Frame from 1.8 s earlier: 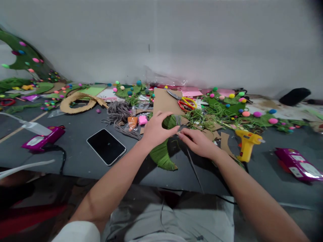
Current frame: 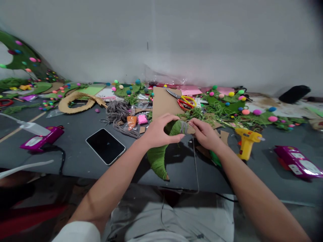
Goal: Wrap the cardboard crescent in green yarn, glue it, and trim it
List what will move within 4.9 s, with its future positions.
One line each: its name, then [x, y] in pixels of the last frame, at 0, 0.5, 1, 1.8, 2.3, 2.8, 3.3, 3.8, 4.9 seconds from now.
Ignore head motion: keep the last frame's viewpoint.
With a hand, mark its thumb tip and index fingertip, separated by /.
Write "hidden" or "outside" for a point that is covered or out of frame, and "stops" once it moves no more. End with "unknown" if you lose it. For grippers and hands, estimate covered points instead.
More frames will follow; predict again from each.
grey yarn strand: [194, 152] [190, 156] [195, 153] [186, 153] [192, 152] [189, 157] stops
left hand: [182, 135]/[181, 122] [177, 132]/[174, 121] [182, 136]/[181, 122] [179, 130]/[177, 117] [177, 128]/[174, 115] [179, 129]/[177, 116] [180, 130]/[178, 116] [181, 130]/[179, 116] [176, 129]/[173, 116]
right hand: [189, 125]/[190, 131] [182, 134]/[183, 138] [191, 124]/[191, 129] [188, 128]/[187, 126] [201, 123]/[203, 133] [186, 128]/[183, 120] [185, 129]/[182, 119] [186, 127]/[180, 117] [183, 137]/[178, 138]

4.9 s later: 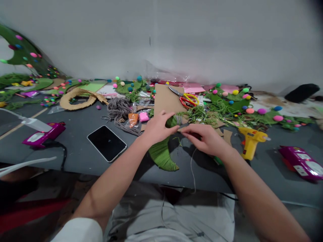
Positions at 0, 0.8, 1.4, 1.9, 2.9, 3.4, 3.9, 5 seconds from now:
grey yarn strand: [192, 156] [198, 155] [196, 157] [202, 159] [198, 161] [201, 161] [203, 161] [197, 156]
left hand: [179, 127]/[176, 114] [189, 138]/[190, 122] [181, 126]/[178, 111] [184, 137]/[183, 123] [180, 129]/[180, 115] [180, 129]/[179, 115] [181, 137]/[182, 121] [177, 128]/[175, 113]
right hand: [186, 136]/[181, 136] [193, 124]/[192, 126] [185, 133]/[183, 135] [192, 131]/[187, 132] [183, 135]/[183, 140] [185, 135]/[182, 137] [188, 132]/[187, 133] [182, 135]/[178, 136]

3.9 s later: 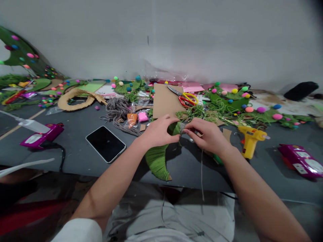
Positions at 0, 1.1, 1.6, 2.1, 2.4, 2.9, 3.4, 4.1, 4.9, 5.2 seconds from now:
green yarn-wrapped cardboard crescent: [156, 151] [158, 147] [156, 154] [161, 150] [160, 145] [157, 152] [161, 147] [154, 153] [161, 149] [160, 149]
grey yarn strand: [202, 160] [196, 155] [188, 135] [198, 143] [179, 124] [188, 129] [180, 122] [185, 134] [184, 123] [181, 123]
left hand: [180, 136]/[180, 121] [176, 128]/[174, 113] [183, 144]/[187, 128] [184, 136]/[187, 120] [175, 125]/[174, 110] [181, 139]/[185, 123] [177, 127]/[176, 113] [182, 141]/[183, 125] [187, 129]/[181, 120] [184, 130]/[181, 119]
right hand: [186, 132]/[186, 132] [181, 135]/[177, 135] [188, 129]/[188, 130] [190, 123]/[190, 128] [182, 133]/[177, 133] [192, 123]/[191, 125] [184, 130]/[182, 133] [189, 127]/[189, 130] [187, 126]/[186, 127] [186, 130]/[184, 130]

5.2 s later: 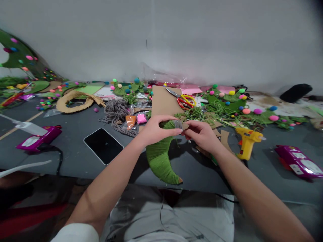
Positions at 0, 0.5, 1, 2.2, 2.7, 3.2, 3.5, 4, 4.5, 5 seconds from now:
green yarn-wrapped cardboard crescent: [158, 151] [162, 154] [160, 160] [152, 162] [150, 169] stops
grey yarn strand: [179, 125] [174, 124] [176, 131] [179, 133] [181, 141] stops
yellow hot glue gun: [248, 139] [248, 139] [248, 139] [248, 139] [248, 139] [248, 139] [248, 139] [248, 139] [268, 142] [220, 155]
left hand: [182, 132]/[179, 121] [179, 128]/[178, 125] [182, 138]/[181, 136] [184, 138]/[177, 131] [183, 148]/[182, 135] [186, 149]/[180, 137] [183, 147]/[180, 137] stops
right hand: [184, 132]/[182, 131] [180, 132]/[179, 133] [185, 133]/[181, 133] [181, 132]/[184, 134] [186, 143]/[189, 144] [182, 144]/[186, 145] [184, 142]/[188, 144] unknown

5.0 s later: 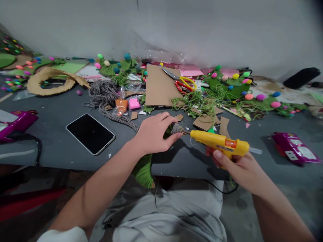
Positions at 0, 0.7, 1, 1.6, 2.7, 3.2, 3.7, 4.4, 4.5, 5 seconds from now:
yellow hot glue gun: [221, 144] [217, 143] [217, 143] [215, 146] [257, 127] stops
right hand: [212, 152]/[208, 154] [208, 151]/[215, 163] [208, 151]/[210, 159] [206, 157]/[204, 154] [267, 135]/[287, 133] [185, 135]/[185, 132] [184, 133]/[185, 134] [186, 130]/[185, 135] [186, 131]/[185, 134] [187, 128]/[186, 132]

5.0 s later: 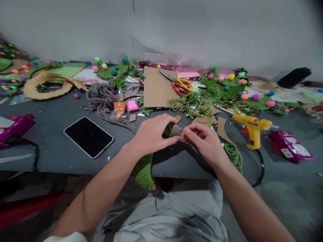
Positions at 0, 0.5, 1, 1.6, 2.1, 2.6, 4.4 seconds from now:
yellow hot glue gun: [253, 127] [253, 127] [263, 143] [218, 148] [215, 148] [215, 148] [255, 129]
right hand: [185, 130]/[184, 133] [253, 143]/[265, 145] [237, 146]/[237, 147] [203, 153]/[199, 149] [202, 155]/[198, 151] [204, 153]/[201, 156] unknown

